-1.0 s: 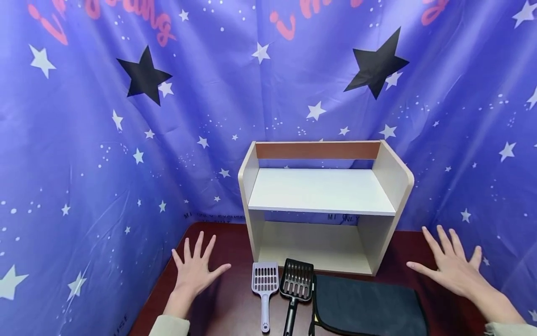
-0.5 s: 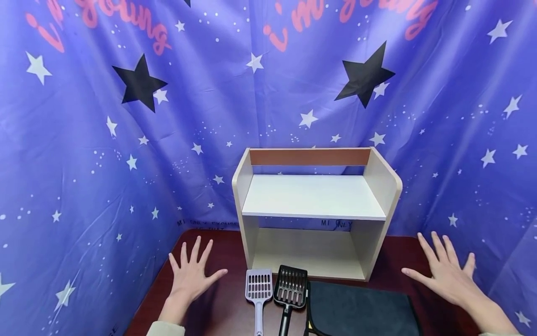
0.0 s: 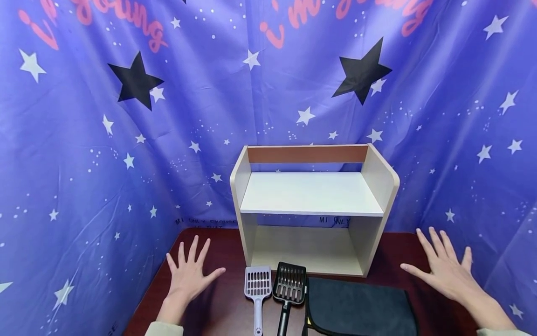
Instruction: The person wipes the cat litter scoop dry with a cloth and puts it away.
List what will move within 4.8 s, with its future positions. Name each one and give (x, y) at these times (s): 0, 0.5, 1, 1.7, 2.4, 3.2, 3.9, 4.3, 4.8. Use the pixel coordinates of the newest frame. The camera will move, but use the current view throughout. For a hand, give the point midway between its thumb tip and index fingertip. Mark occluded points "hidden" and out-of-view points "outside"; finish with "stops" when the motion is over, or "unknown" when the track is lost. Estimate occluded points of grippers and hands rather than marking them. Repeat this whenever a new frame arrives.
right hand: (416, 247) (415, 249) (415, 253) (412, 254) (408, 257) (394, 269) (379, 285) (372, 288) (366, 291)

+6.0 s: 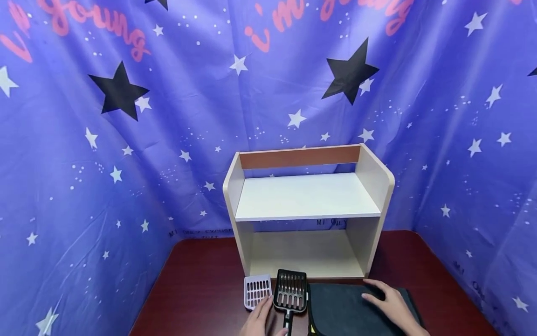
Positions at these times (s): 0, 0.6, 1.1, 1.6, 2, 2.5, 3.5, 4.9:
black cat litter scoop: (289, 303) (289, 303) (289, 303) (290, 303) (292, 303) (294, 301) (289, 286) (307, 300)
dark grey cloth: (362, 313) (362, 313) (362, 313) (360, 311) (356, 309) (347, 305) (336, 312) (330, 306)
left hand: (283, 314) (289, 321) (291, 327) (295, 329) (296, 331) (289, 326) (278, 309) (295, 315)
right hand: (368, 289) (366, 294) (367, 295) (369, 293) (368, 293) (361, 288) (337, 296) (332, 284)

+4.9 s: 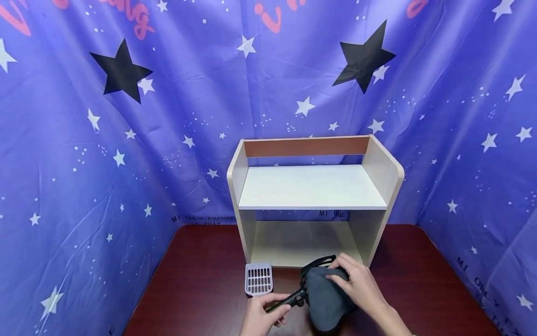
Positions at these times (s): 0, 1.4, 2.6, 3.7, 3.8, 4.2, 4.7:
right hand: (333, 276) (339, 273) (338, 277) (337, 271) (338, 270) (345, 271) (344, 267)

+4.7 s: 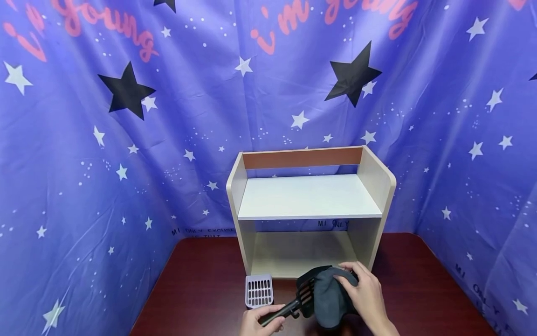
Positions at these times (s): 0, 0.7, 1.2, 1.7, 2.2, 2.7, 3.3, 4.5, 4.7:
black cat litter scoop: (305, 298) (303, 298) (301, 295) (301, 293) (301, 292) (306, 296) (311, 295) (299, 294) (295, 290)
dark grey cloth: (332, 297) (335, 296) (333, 294) (331, 293) (322, 297) (321, 303) (330, 300) (343, 291) (345, 288)
left hand: (289, 315) (287, 316) (286, 312) (286, 309) (287, 307) (294, 312) (298, 313) (284, 311) (279, 310)
right hand: (342, 274) (346, 276) (345, 277) (342, 277) (332, 280) (327, 283) (341, 279) (359, 276) (363, 275)

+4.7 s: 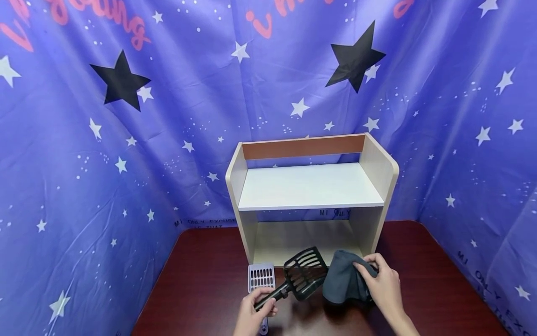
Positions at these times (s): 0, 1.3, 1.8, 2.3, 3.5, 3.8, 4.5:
black cat litter scoop: (296, 280) (308, 302) (306, 299) (303, 294) (299, 292) (296, 286) (296, 280)
dark grey cloth: (346, 277) (324, 273) (318, 273) (314, 274) (321, 277) (326, 277) (331, 276)
left hand: (280, 299) (289, 309) (288, 305) (285, 300) (278, 298) (277, 295) (276, 292)
right hand: (364, 265) (336, 263) (328, 268) (322, 268) (332, 276) (338, 273) (343, 269)

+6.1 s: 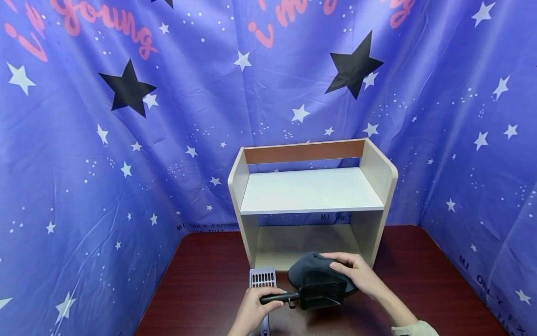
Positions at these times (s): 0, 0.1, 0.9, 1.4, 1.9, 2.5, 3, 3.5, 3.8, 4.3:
black cat litter scoop: (308, 295) (308, 295) (307, 296) (304, 296) (302, 292) (298, 284) stops
dark grey cloth: (321, 273) (321, 273) (317, 282) (315, 281) (319, 279) (327, 279) (332, 277) (336, 276) stops
left hand: (289, 301) (289, 301) (288, 301) (286, 299) (283, 297) (278, 293) stops
right hand: (330, 260) (329, 262) (321, 278) (322, 278) (328, 276) (334, 272) (340, 269) (343, 264) (342, 262) (346, 260)

